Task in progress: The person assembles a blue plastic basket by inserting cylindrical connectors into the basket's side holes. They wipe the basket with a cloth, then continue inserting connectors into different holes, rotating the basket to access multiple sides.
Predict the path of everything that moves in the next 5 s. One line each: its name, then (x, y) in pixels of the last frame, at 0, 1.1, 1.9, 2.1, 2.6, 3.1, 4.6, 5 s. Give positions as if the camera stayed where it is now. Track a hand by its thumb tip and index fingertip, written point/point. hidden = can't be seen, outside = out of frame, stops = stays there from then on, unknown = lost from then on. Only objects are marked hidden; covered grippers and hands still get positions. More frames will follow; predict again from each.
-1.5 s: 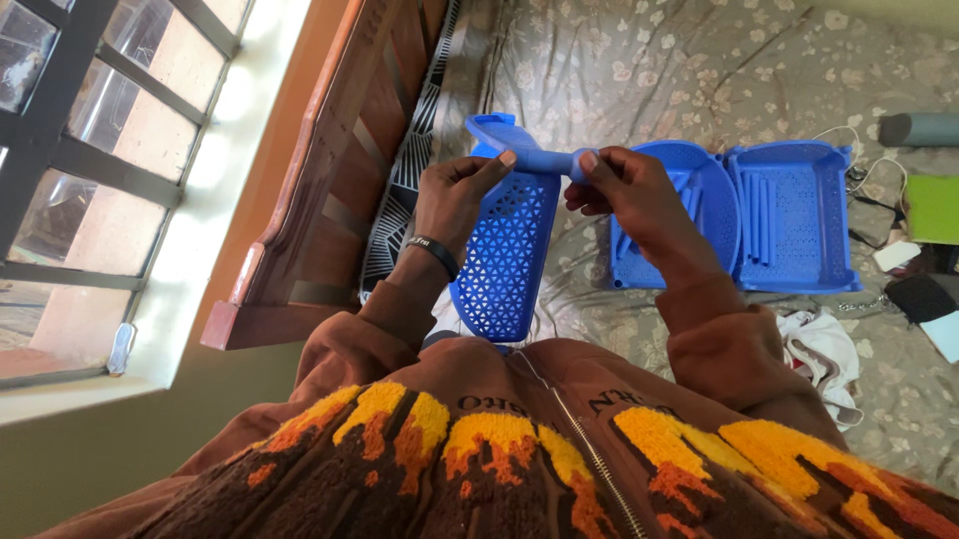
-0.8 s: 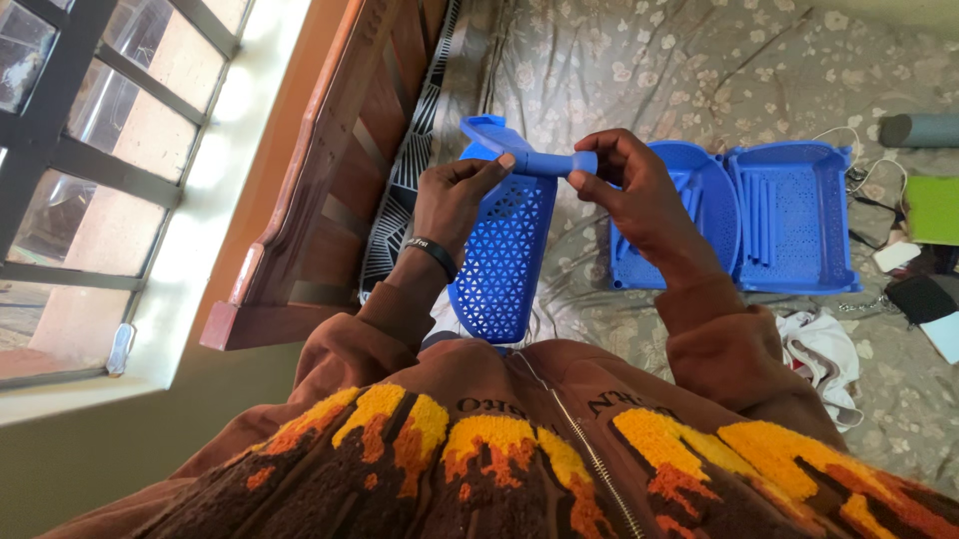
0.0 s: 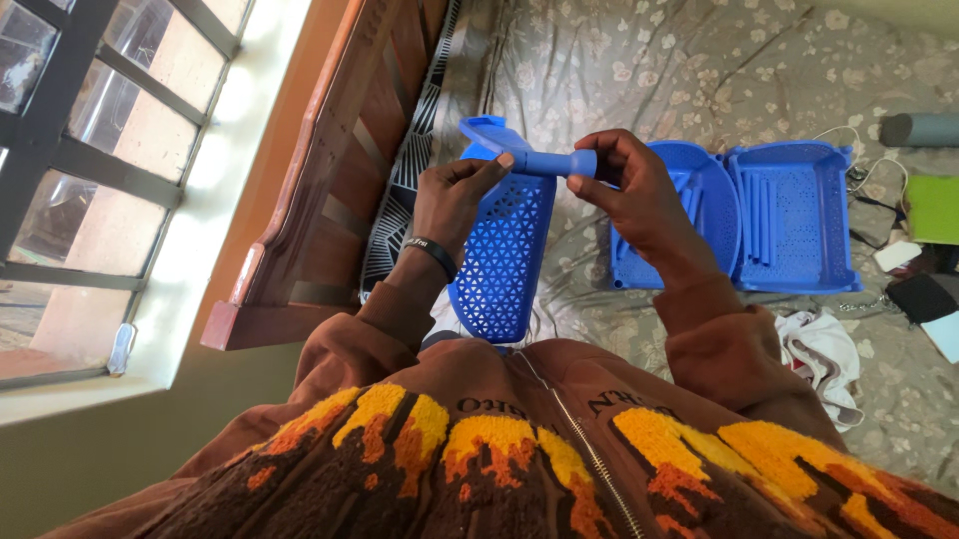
right hand: (574, 179)/(580, 155) (581, 164)/(577, 167) (579, 168)/(586, 151) (581, 161)/(582, 163) (581, 169)/(579, 163) (579, 177)/(580, 160) (570, 185)/(580, 156) (578, 169)/(578, 161)

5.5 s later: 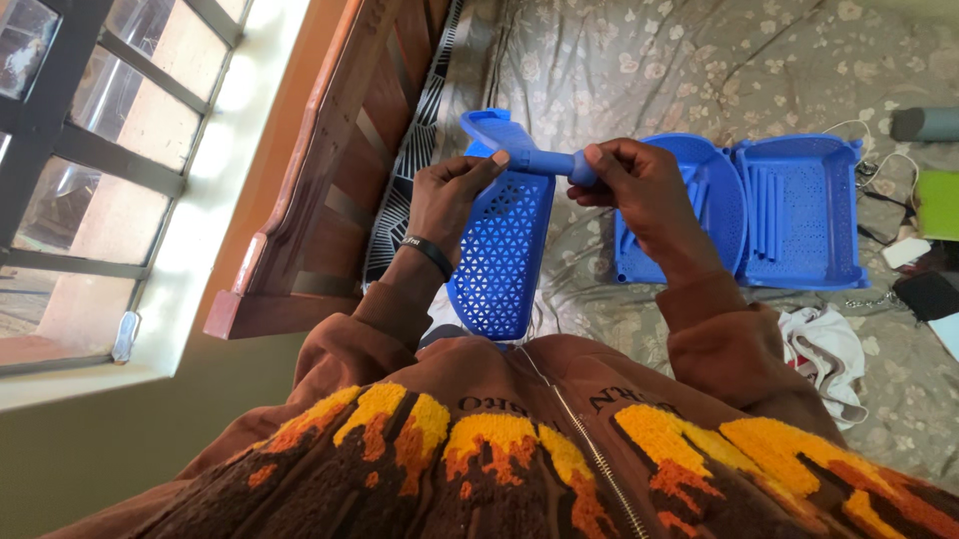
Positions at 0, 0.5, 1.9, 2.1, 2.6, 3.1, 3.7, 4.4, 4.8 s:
blue perforated plastic basket: (501, 234) (497, 234) (545, 204) (541, 174) (513, 146) (555, 131) (563, 137) (541, 129) (591, 180)
short blue plastic connector: (569, 165) (570, 162) (653, 271) (669, 254) (690, 251) stops
left hand: (501, 157)/(506, 175) (496, 156)/(499, 171) (515, 182)/(513, 201) (515, 194)/(516, 196) (467, 174)/(473, 169) (459, 204)/(474, 190) (462, 147)/(473, 183) (498, 177)/(492, 176) (570, 273)/(581, 238)
right hand: (589, 153)/(581, 154) (574, 185)/(585, 151) (668, 254)/(654, 257) (682, 254)/(659, 263) (639, 229)/(630, 228) (625, 241)/(637, 213) (620, 206)/(663, 172) (609, 193)/(605, 178) (667, 215)/(671, 204)

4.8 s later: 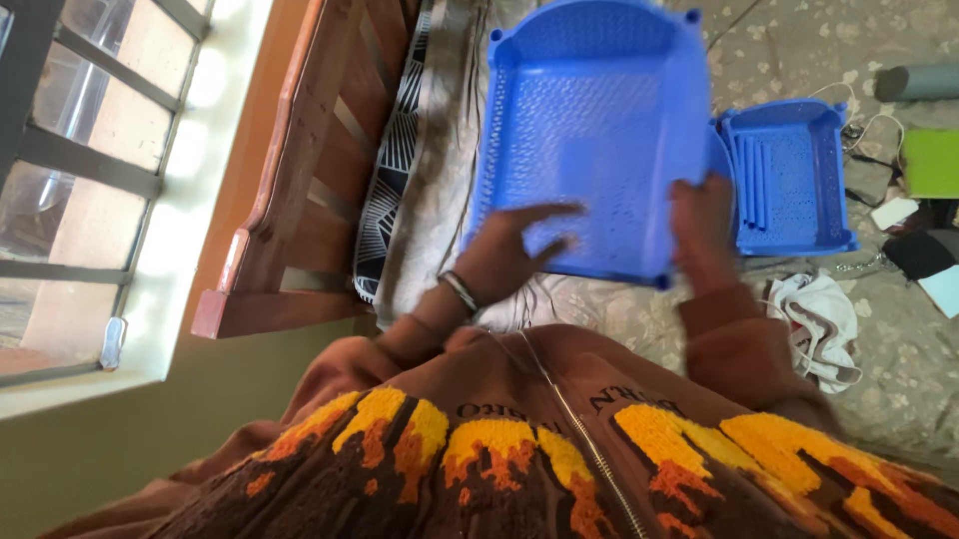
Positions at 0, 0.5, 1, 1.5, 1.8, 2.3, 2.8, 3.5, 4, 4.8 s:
blue perforated plastic basket: (592, 150) (572, 177) (549, 211) (548, 246) (560, 206) (555, 197) stops
blue basket with rods and connectors: (722, 165) (722, 165) (722, 165) (722, 165) (722, 165) (722, 165) (680, 210) (699, 201) (690, 213) (674, 221)
blue basket with long rods: (787, 180) (787, 180) (787, 180) (787, 180) (787, 180) (787, 180) (787, 180) (799, 224) (789, 226) (788, 234)
left hand: (573, 245)/(585, 208) (445, 105)/(516, 129) (495, 198)/(475, 198) (508, 252)/(495, 239) (509, 251)/(496, 224) (506, 241)/(490, 211) (631, 280)/(617, 284) (597, 273)/(582, 266) (603, 240)/(599, 210) (607, 261)/(589, 263)
right hand: (669, 184)/(673, 173) (646, 198)/(650, 181) (621, 235)/(641, 218) (600, 273)/(611, 264) (601, 275)/(617, 265) (588, 279)/(593, 259) (740, 285)/(755, 286) (739, 261)/(757, 257) (717, 257)/(733, 243) (763, 291)/(763, 302)

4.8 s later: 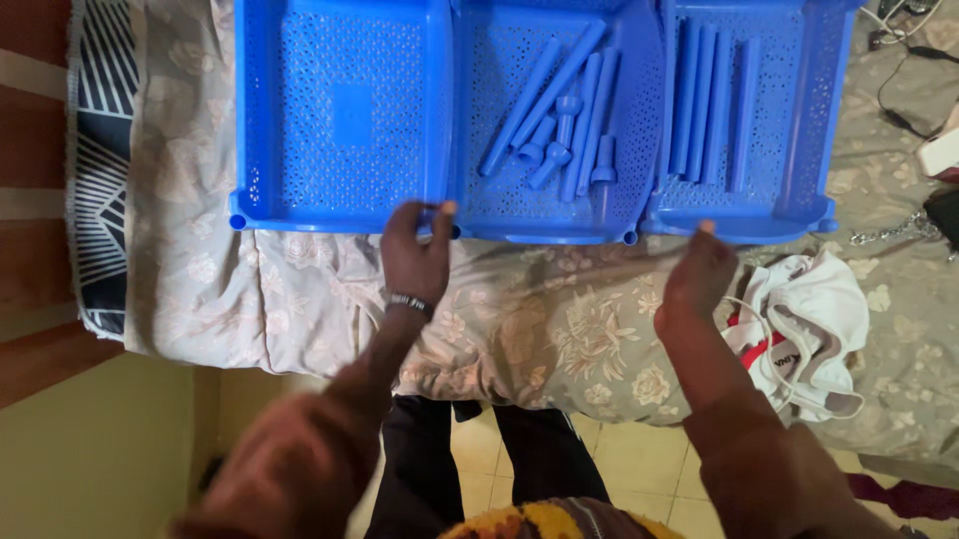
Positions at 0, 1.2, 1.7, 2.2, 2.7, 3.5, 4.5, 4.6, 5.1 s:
blue perforated plastic basket: (348, 112) (345, 95) (350, 90) (362, 103) (362, 103) (350, 84) (334, 119) (315, 119) (230, 127)
blue basket with rods and connectors: (557, 120) (565, 107) (219, 61) stops
blue basket with long rods: (752, 117) (772, 114) (581, 69) stops
white and red cloth: (799, 332) (799, 332) (799, 332) (799, 332) (799, 332) (666, 306) (192, 115) (122, 183) (162, 91)
left hand: (446, 213)/(429, 212) (430, 185)/(443, 194) (461, 202)/(431, 204) (530, 257)/(493, 197) (457, 276)/(465, 242) (316, 139)/(338, 139) (210, 279)/(211, 225) (191, 272)/(197, 217) (143, 282)/(109, 205)
right hand: (708, 225)/(708, 235) (671, 189)/(640, 204) (600, 228)/(642, 178) (534, 271)/(574, 206) (697, 327)/(727, 310) (696, 342)/(693, 320) (215, 219)/(191, 121) (198, 262)/(141, 197) (197, 182)/(162, 114)

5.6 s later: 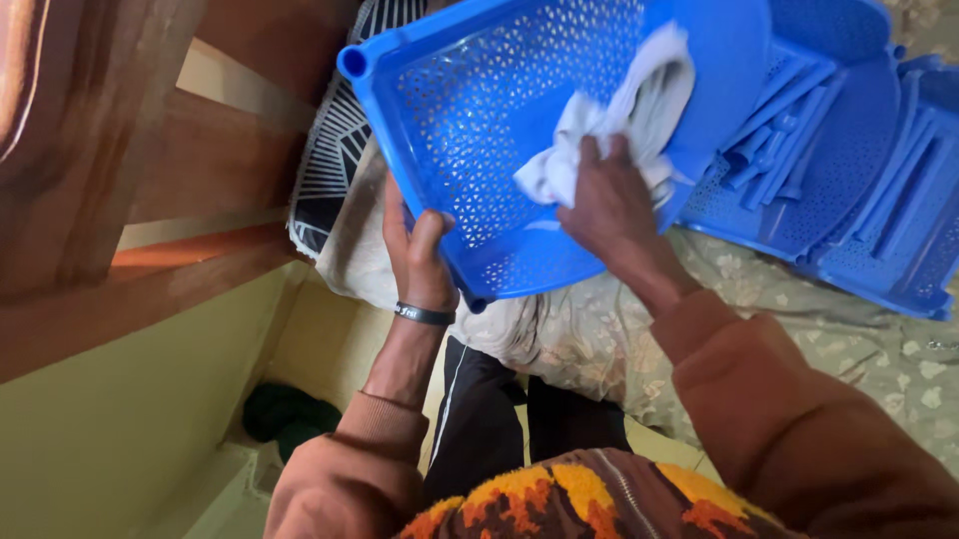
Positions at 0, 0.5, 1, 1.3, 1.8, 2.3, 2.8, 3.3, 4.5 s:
blue perforated plastic basket: (554, 135) (559, 130) (580, 153) (541, 158) (563, 155) (485, 144) (452, 179) (441, 235) (381, 284)
white and red cloth: (614, 127) (498, 174) (517, 132) (602, 94) (493, 280) (695, 324) (630, 285) (379, 460) (635, 370)
left hand: (437, 222)/(416, 161) (437, 232)/(414, 177) (462, 252)/(424, 170) (441, 249)/(381, 158) (459, 234)/(393, 158) (381, 242)/(387, 229) (424, 232)/(436, 207) (446, 303)/(404, 236) (130, 430)/(206, 315)
right hand: (560, 208)/(587, 144) (489, 245)/(523, 152) (495, 187)/(511, 119) (586, 149)/(597, 74) (492, 316)/(485, 263) (737, 282)/(687, 263) (564, 327)/(612, 278) (439, 253)/(408, 142) (669, 188)/(643, 145)

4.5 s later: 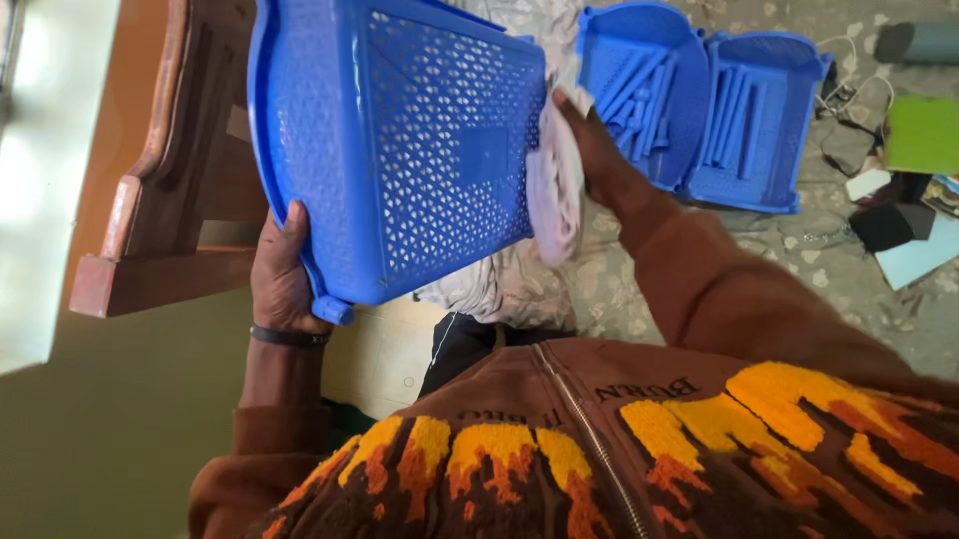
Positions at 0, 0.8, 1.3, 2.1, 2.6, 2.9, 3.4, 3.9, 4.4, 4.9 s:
blue perforated plastic basket: (405, 150) (459, 102) (491, 91) (424, 111) (386, 80) (405, 53) (374, 43) (315, 85) (376, 66) (366, 48)
white and red cloth: (554, 177) (651, 159) (704, 226) stops
left hand: (293, 200)/(313, 166) (494, 175)/(488, 156) (498, 185)/(501, 169) (352, 205)/(339, 177) (297, 186)/(286, 143) (296, 158)/(298, 131) (333, 21)/(344, 20) (217, 102)/(263, 72) (153, 146)/(223, 137) (264, 170)/(272, 161)
right hand: (561, 97)/(549, 89) (660, 149)/(663, 116) (670, 132)/(634, 159) (539, 112)/(548, 112) (526, 87)/(506, 80) (563, 70)/(547, 45) (473, 89)/(449, 2) (483, 82)/(474, 126) (473, 70)/(461, 61) (476, 115)/(462, 51)

